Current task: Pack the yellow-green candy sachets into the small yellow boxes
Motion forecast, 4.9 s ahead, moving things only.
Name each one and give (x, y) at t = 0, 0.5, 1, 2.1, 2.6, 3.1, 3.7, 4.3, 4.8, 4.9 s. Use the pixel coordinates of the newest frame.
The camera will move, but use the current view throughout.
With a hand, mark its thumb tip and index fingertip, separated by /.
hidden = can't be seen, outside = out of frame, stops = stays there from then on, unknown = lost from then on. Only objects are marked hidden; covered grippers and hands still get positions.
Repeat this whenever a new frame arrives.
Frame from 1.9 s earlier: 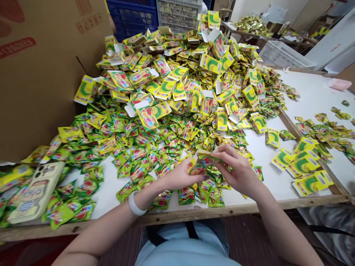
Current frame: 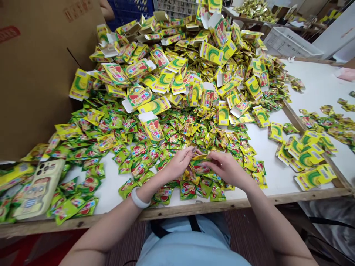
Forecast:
small yellow candy box: (153, 128) (153, 128) (171, 132) (203, 171) hidden hidden hidden hidden hidden hidden
small yellow candy box: (155, 106) (155, 106) (155, 106) (155, 106) (155, 106) (155, 106) (155, 106) (155, 106) (147, 107) (161, 121)
bunch of yellow-green candy sachets: (201, 162) (203, 159) (225, 147) hidden hidden hidden hidden hidden hidden hidden
bunch of yellow-green candy sachets: hidden hidden hidden hidden (209, 166) (210, 169) (200, 150) (220, 146) (228, 155) (227, 156)
left hand: (198, 151)/(201, 156) (202, 169)/(200, 142) (177, 140)/(172, 133) (212, 186)/(210, 148) (171, 138)/(174, 134) (187, 131)/(183, 125) (206, 159)/(207, 149) (189, 126)/(184, 111) (155, 111)/(148, 103) (165, 117)/(160, 110)
right hand: (203, 162)/(209, 169) (203, 164)/(201, 160) (220, 151)/(220, 146) (221, 175)/(214, 176) (210, 174)/(207, 163) (214, 166)/(210, 166) (205, 146)/(208, 148) (215, 148)/(216, 147) (226, 154)/(229, 150) (225, 153)/(228, 150)

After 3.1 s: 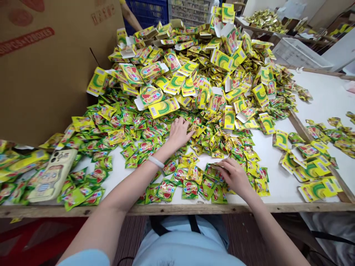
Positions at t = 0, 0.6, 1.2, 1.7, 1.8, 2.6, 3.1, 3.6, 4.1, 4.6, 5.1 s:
small yellow candy box: (164, 108) (164, 108) (164, 108) (161, 106) (173, 119) (203, 164) (208, 172) (217, 181) hidden hidden hidden
bunch of yellow-green candy sachets: (214, 170) (207, 150) (226, 148) (233, 158) (232, 159) (217, 158) hidden hidden hidden hidden hidden
bunch of yellow-green candy sachets: hidden hidden hidden hidden hidden hidden hidden hidden (212, 167) (204, 163) (209, 156)
left hand: (194, 132)/(189, 126) (212, 158)/(213, 150) (196, 127)/(193, 112) (166, 109)/(160, 102) (176, 116)/(170, 109) (216, 178)/(215, 164) (216, 190)/(213, 177) (224, 201)/(226, 176) (189, 158)/(188, 155) (200, 174)/(204, 164) (210, 160)/(206, 159)
right hand: (218, 168)/(214, 168) (212, 146)/(214, 149) (221, 150)/(222, 149) (231, 156)/(234, 153) (230, 155)/(233, 153) (218, 163)/(211, 160) (220, 172)/(217, 177) (228, 189)/(226, 192) (217, 175)/(213, 169) (210, 161)/(209, 165) (210, 160)/(211, 151)

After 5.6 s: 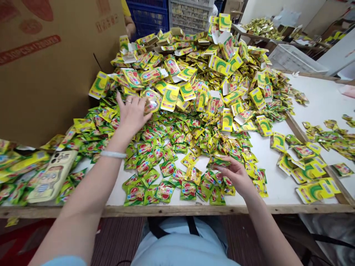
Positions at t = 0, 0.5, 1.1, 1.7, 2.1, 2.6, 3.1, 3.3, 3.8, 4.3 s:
small yellow candy box: (150, 103) (198, 149) (197, 164) (202, 170) (206, 177) (269, 146) stops
small yellow candy box: (170, 98) (170, 98) (170, 98) (170, 98) (170, 98) (170, 98) (170, 98) (170, 98) (170, 98) (198, 145)
bunch of yellow-green candy sachets: (220, 162) (219, 164) (212, 160) (214, 170) hidden hidden hidden hidden hidden hidden
bunch of yellow-green candy sachets: hidden hidden hidden hidden hidden hidden (209, 161) (202, 153) (214, 157) (239, 152)
left hand: (156, 114)/(151, 100) (202, 160)/(200, 134) (215, 178)/(216, 163) (216, 186)/(220, 164) (220, 201)/(223, 170) (185, 164)/(191, 157) (198, 152)/(200, 149) (196, 146)/(200, 144) (188, 132)/(194, 123) (199, 152)/(204, 153)
right hand: (217, 168)/(218, 162) (214, 169)/(214, 163) (218, 163)/(208, 158) (219, 173)/(212, 172) (221, 192)/(211, 190) (235, 183)/(234, 171) (221, 163)/(218, 170) (209, 158)/(209, 161) (216, 156)/(218, 157) (241, 153)/(244, 148)

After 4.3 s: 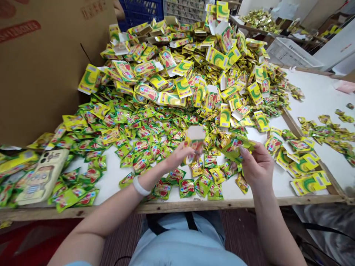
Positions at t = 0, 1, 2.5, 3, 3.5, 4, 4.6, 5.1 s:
small yellow candy box: (195, 142) (207, 177) hidden hidden hidden hidden hidden hidden
small yellow candy box: (172, 99) (172, 99) (172, 99) (186, 116) (199, 151) (195, 168) (196, 175) (201, 180)
bunch of yellow-green candy sachets: hidden hidden (206, 155) (223, 165) (219, 159) (214, 149) (205, 168) hidden
left hand: (196, 149)/(201, 150) (216, 203)/(219, 181) (203, 151)/(210, 147) (182, 121)/(188, 114) (210, 158)/(213, 146) (214, 184)/(206, 175) (207, 204)/(201, 188) (213, 212)/(207, 193)
right hand: (238, 149)/(241, 144) (218, 190)/(210, 186) (209, 154)/(205, 147) (225, 164)/(222, 165) (208, 177)/(198, 173) (216, 150)/(216, 146) (210, 172)/(202, 168) (215, 183)/(210, 186)

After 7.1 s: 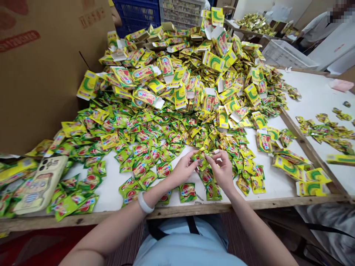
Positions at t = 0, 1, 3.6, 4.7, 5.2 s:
bunch of yellow-green candy sachets: (203, 157) (239, 169) hidden hidden hidden
bunch of yellow-green candy sachets: hidden hidden hidden (218, 160) (211, 153)
left hand: (203, 159)/(205, 153) (190, 108)/(188, 108) (188, 136)/(186, 121) (208, 154)/(207, 159) (210, 158)/(202, 153)
right hand: (208, 156)/(214, 158) (241, 167)/(234, 164) (205, 168)/(222, 146) (226, 153)/(223, 159) (211, 154)/(211, 149)

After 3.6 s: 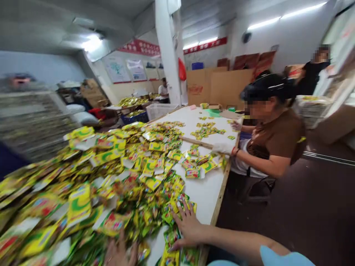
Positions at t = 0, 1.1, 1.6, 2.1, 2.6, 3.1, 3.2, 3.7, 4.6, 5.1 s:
small yellow candy box: (113, 222) (113, 222) (113, 222) (117, 220) (123, 240) (129, 249) (130, 247) (143, 244) (194, 163) hidden
bunch of yellow-green candy sachets: hidden (172, 230) (163, 233) (178, 225) (152, 209) (153, 233) (154, 231) hidden hidden hidden
left hand: (138, 240)/(127, 225) (161, 237)/(166, 241) (163, 240)/(157, 243) (131, 222)/(108, 228) (150, 247)/(150, 243) (165, 252)/(162, 236) (166, 252)/(165, 236) (182, 264)/(175, 234) (174, 254)/(175, 240) (172, 250)/(174, 242)
right hand: (172, 250)/(172, 209) (170, 218)/(176, 222) (162, 236)/(162, 226) (181, 227)/(180, 231) (150, 218)/(149, 212) (157, 239)/(151, 239) (157, 235)/(154, 233) (167, 257)/outside (197, 164)/(199, 163) (174, 184)/(176, 177)

